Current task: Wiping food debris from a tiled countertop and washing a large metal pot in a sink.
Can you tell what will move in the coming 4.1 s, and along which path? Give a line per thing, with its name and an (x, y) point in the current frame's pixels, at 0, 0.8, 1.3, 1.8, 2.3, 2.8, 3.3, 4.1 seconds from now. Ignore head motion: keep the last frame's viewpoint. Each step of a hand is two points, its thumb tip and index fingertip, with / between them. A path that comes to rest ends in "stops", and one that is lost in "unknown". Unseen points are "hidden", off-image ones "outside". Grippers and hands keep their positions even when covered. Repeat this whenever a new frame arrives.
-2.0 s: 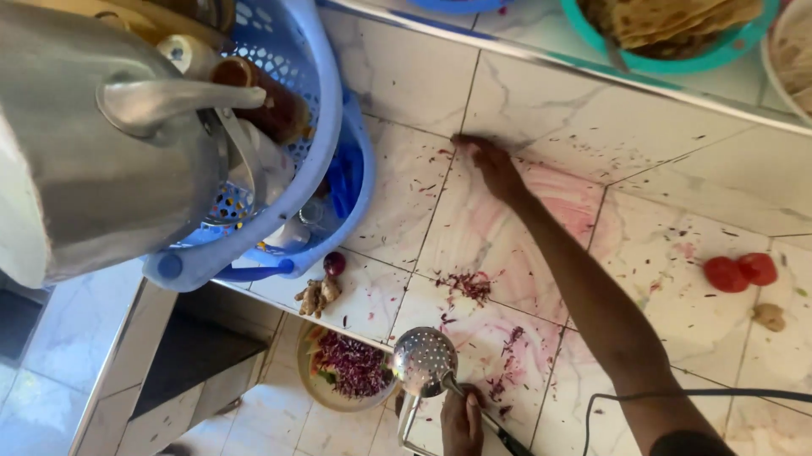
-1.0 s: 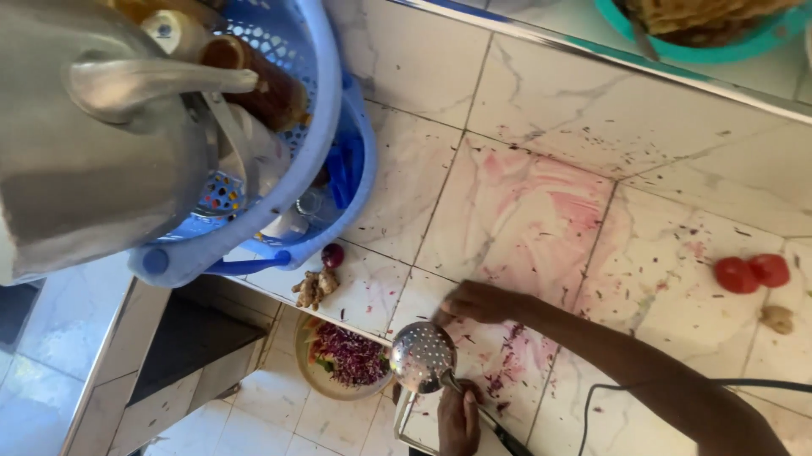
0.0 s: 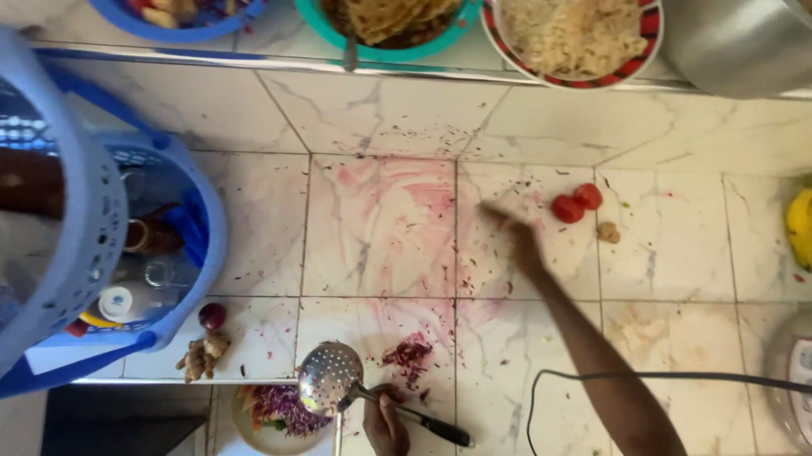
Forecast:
metal skimmer spoon with black handle: (339, 381) (337, 381) (337, 378) (336, 377) (304, 393) (230, 455) outside outside
shredded purple cabbage scraps: (409, 356) (409, 356) (409, 356) (406, 354) (409, 355) (377, 390) (302, 432) hidden
red tomato: (567, 209) (623, 206) (623, 209) (623, 209) (623, 209) (623, 209) hidden hidden
red tomato: (587, 196) (633, 178) (630, 180) (630, 180) (630, 180) hidden hidden hidden
left hand: (382, 397)/(396, 391) (380, 398)/(395, 392) (382, 396)/(396, 392) (375, 394)/(393, 392) (344, 413)/(364, 391) outside/(291, 441) outside outside
right hand: (501, 223)/(483, 207) (586, 191)/(582, 171) (527, 212)/(509, 203) (411, 307)/(394, 307) (433, 338)/(414, 315) (373, 389)/(350, 378) (303, 431)/(283, 420) (288, 413)/(282, 400)

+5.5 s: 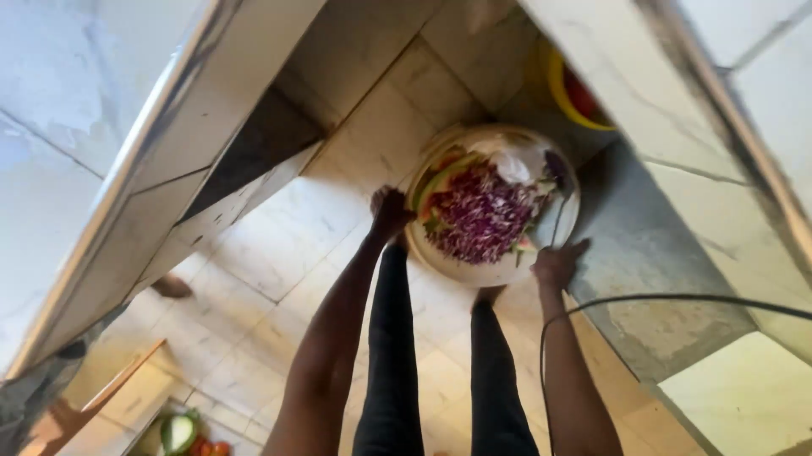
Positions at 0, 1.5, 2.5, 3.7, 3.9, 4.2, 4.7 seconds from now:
left hand: (419, 224)/(408, 210) (367, 176)/(361, 157) (312, 319)/(289, 276) unknown
right hand: (544, 263)/(574, 254) (432, 68)/(435, 67) outside/(289, 358) unknown

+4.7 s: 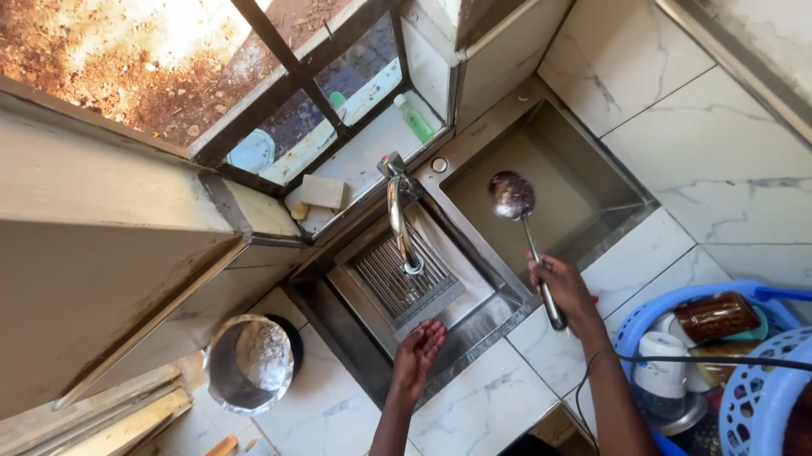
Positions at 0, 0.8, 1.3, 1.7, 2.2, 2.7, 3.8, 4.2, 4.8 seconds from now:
metal skimmer spoon with black handle: (515, 204) (514, 170) (507, 237) stops
gray metal sink drainer rack: (405, 276) (405, 276) (405, 276) (405, 276) (405, 276) (405, 276) (414, 276) (408, 272) (412, 300)
left hand: (421, 330)/(433, 322) (438, 297)/(448, 287) (495, 197)/(499, 196) (512, 164)/(510, 160) (486, 184)/(487, 191) (501, 190)/(521, 187) (393, 289)/(361, 286) (408, 278)/(364, 265) (431, 311)/(385, 285)
right hand: (530, 264)/(523, 257) (521, 215)/(515, 215) (545, 191)/(538, 191) (527, 184)/(513, 188) (541, 174)/(536, 175) (502, 176)/(487, 175) (368, 157)/(379, 147) (385, 146)/(373, 150) (402, 155)/(400, 156)

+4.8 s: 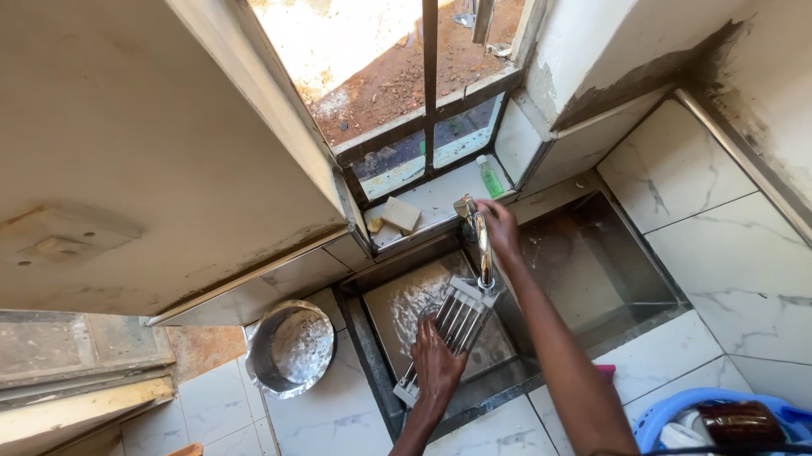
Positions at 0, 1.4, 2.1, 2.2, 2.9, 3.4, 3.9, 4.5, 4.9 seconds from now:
gray metal sink drainer rack: (447, 337) (490, 333) (461, 315) (465, 325) (462, 332) (479, 314) (479, 339) (495, 360) (500, 343)
left hand: (465, 351)/(429, 314) (489, 267)/(489, 269) (467, 304)/(468, 300) (462, 309)/(467, 308) (458, 306)/(466, 310) (469, 298)/(473, 306) (502, 345)/(497, 355) (502, 296)/(507, 299) (437, 307)/(434, 292)
right hand: (479, 205)/(474, 207) (515, 373)/(545, 355) (475, 376)/(502, 352) (496, 368)/(499, 358) (480, 261)/(475, 281) (454, 319)/(437, 306) (479, 370)/(517, 319) (493, 387)/(522, 355) (528, 377)/(535, 358)

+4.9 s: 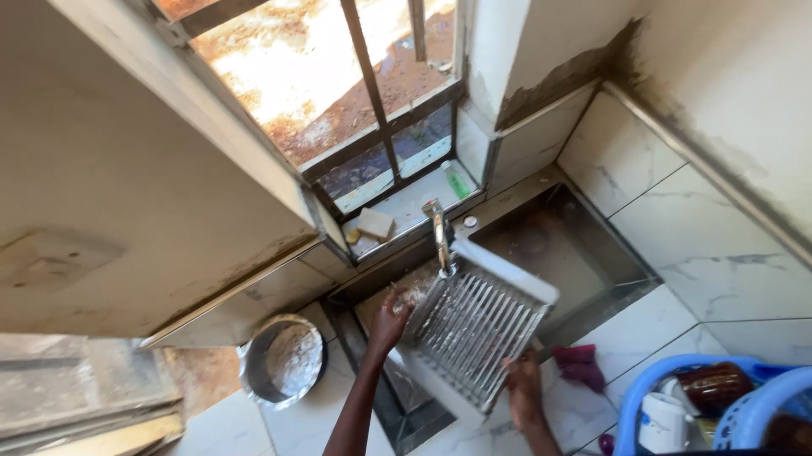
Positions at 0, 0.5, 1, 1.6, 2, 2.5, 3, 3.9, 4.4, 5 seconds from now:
gray metal sink drainer rack: (475, 329) (537, 299) (473, 308) (482, 333) (424, 329) (436, 331) (442, 331) (436, 347) (448, 378) (466, 423)
left hand: (413, 302)/(411, 290) (452, 275)/(455, 269) (385, 275)/(409, 272) (466, 293)/(440, 279) (444, 339)/(417, 298) (446, 359)/(422, 305) (450, 354)/(424, 304) (429, 390)/(427, 337) unknown
right hand: (505, 360)/(512, 342) (549, 340)/(543, 322) (502, 342)/(490, 330) (518, 350)/(510, 344) (506, 265)/(503, 250) (434, 208)/(419, 200) (418, 226)/(436, 210) (550, 282)/(536, 271) (505, 391)/(514, 375) outside

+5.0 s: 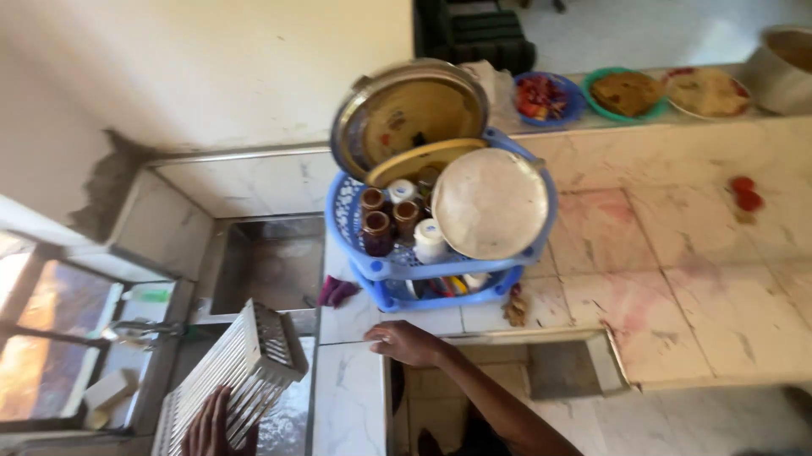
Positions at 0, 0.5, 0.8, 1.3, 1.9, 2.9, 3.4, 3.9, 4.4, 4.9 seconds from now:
gray metal sink drainer rack: (237, 383) (255, 305) (381, 185) (439, 182) (422, 146) (403, 164) stops
left hand: (249, 414)/(225, 387) (281, 344)/(213, 308) (410, 239)/(370, 193) (466, 223)/(469, 189) (450, 187)/(460, 148) (342, 288)/(302, 265) (171, 428)/(169, 398) unknown
right hand: (370, 346)/(364, 338) (424, 339)/(415, 333) (461, 333)/(452, 327) (490, 335)/(481, 332) (482, 324)/(473, 322) (427, 347)/(419, 343) (208, 406)/(183, 428) (414, 386)/(406, 378) (508, 300)/(517, 283) (506, 286)/(505, 278)

